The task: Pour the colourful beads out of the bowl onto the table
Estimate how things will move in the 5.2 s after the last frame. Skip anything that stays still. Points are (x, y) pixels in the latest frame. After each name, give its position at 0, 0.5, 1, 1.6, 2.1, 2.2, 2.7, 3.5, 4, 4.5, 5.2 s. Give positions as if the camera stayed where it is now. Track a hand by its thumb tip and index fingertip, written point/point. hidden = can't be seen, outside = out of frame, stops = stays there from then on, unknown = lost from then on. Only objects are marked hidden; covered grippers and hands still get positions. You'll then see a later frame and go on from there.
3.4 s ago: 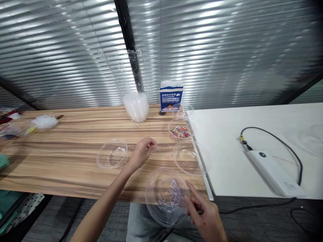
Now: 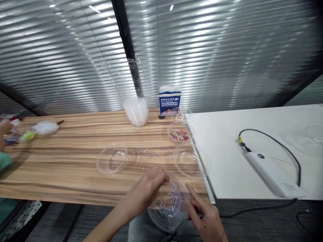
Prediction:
clear plastic bowl of purple beads: (169, 201) (167, 200) (169, 201) (169, 200) (167, 198) (166, 198) (162, 201) (169, 195) (167, 196) stops
left hand: (161, 178)/(166, 185) (159, 178)/(158, 180) (144, 149)/(147, 151) (144, 149)/(146, 151) (159, 186)/(164, 189) (158, 184)/(162, 186) (151, 182)/(153, 179) (139, 163)/(137, 153) (137, 152)/(139, 152) (137, 154)/(139, 153) (142, 162)/(143, 160)
right hand: (186, 202)/(183, 185) (185, 200)/(182, 184) (188, 201)/(185, 186) (188, 201)/(185, 184) (184, 198)/(181, 183) (183, 198)/(181, 182) (179, 198)/(177, 182) (186, 198)/(181, 189) (184, 198)/(179, 190) (183, 200)/(177, 194) (184, 199)/(179, 192)

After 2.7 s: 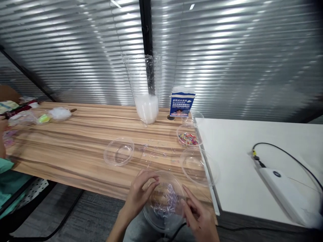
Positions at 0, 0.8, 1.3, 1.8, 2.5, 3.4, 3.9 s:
clear plastic bowl of purple beads: (165, 201) (173, 196) (171, 197) (169, 197) (170, 197) stops
left hand: (156, 180)/(158, 178) (144, 159)/(143, 149) (143, 149)/(145, 149) (142, 150)/(144, 150) (148, 159)/(149, 157) (137, 147)/(140, 148) (137, 144)/(140, 145)
right hand: (183, 201)/(181, 185) (191, 203)/(185, 192) (188, 202)/(184, 193) (188, 204)/(181, 196) (188, 203)/(183, 195) stops

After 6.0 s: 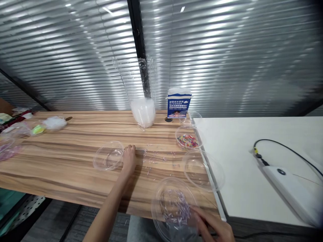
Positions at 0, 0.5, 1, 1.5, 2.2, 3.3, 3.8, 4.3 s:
clear plastic bowl of purple beads: (175, 209) (177, 212) (179, 219) (190, 230) (174, 234) hidden hidden (228, 209)
left hand: (131, 152)/(136, 151) (177, 132)/(181, 130) (167, 154)/(171, 153) (169, 174)/(173, 165) (165, 167)/(168, 158) (186, 157)/(195, 154) (171, 159)/(179, 156) (145, 178)/(148, 163)
right hand: (195, 221)/(190, 210) (198, 221)/(190, 211) (204, 226)/(193, 217) (217, 240)/(205, 228) (202, 241)/(192, 229) unknown

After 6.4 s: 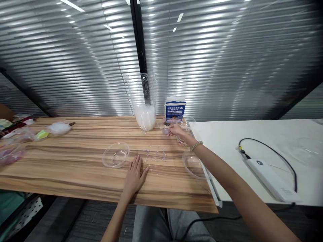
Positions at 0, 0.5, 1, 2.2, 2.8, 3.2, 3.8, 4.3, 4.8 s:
left hand: (147, 170)/(142, 158) (145, 167)/(142, 156) (149, 176)/(148, 162) (157, 175)/(159, 162) (156, 187)/(159, 172) (158, 184)/(160, 168) (160, 179)/(163, 166) (165, 180)/(167, 166) (161, 168)/(162, 157)

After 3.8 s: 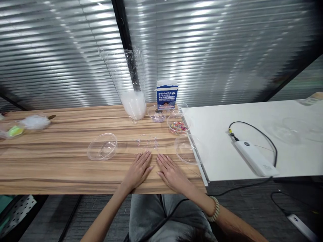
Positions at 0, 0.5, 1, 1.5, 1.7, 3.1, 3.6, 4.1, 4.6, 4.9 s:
left hand: (152, 168)/(154, 155) (156, 169)/(158, 155) (152, 158)/(153, 147) (157, 161)/(160, 152) (158, 162)/(161, 153) (145, 158)/(146, 145) (142, 164)/(146, 157) (140, 157)/(143, 151) (138, 149)/(141, 151) (138, 149)/(140, 151)
right hand: (159, 172)/(156, 159) (160, 170)/(158, 157) (155, 173)/(151, 161) (164, 178)/(156, 168) (165, 176)/(159, 165) (156, 168)/(152, 159) (155, 169)/(153, 158) (159, 168)/(157, 157) (162, 174)/(155, 164) (173, 180)/(164, 171)

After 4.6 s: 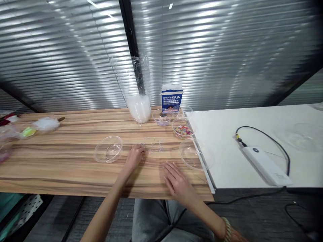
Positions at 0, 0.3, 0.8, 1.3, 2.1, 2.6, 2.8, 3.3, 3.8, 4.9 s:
left hand: (143, 152)/(146, 154) (143, 151)/(144, 154) (168, 125)/(166, 127) (167, 160)/(169, 162) (142, 155)/(144, 155) (141, 156)/(143, 155) (141, 155)/(143, 155) (141, 156)/(143, 156) (141, 155)/(142, 156) (159, 119)/(160, 121)
right hand: (167, 178)/(160, 168) (178, 185)/(169, 175) (180, 186)/(172, 177) (180, 188)/(171, 182) (178, 186)/(169, 181) (173, 179)/(169, 168) (173, 173)/(168, 164) (171, 171)/(166, 163) (171, 168)/(166, 168) (202, 186)/(197, 184)

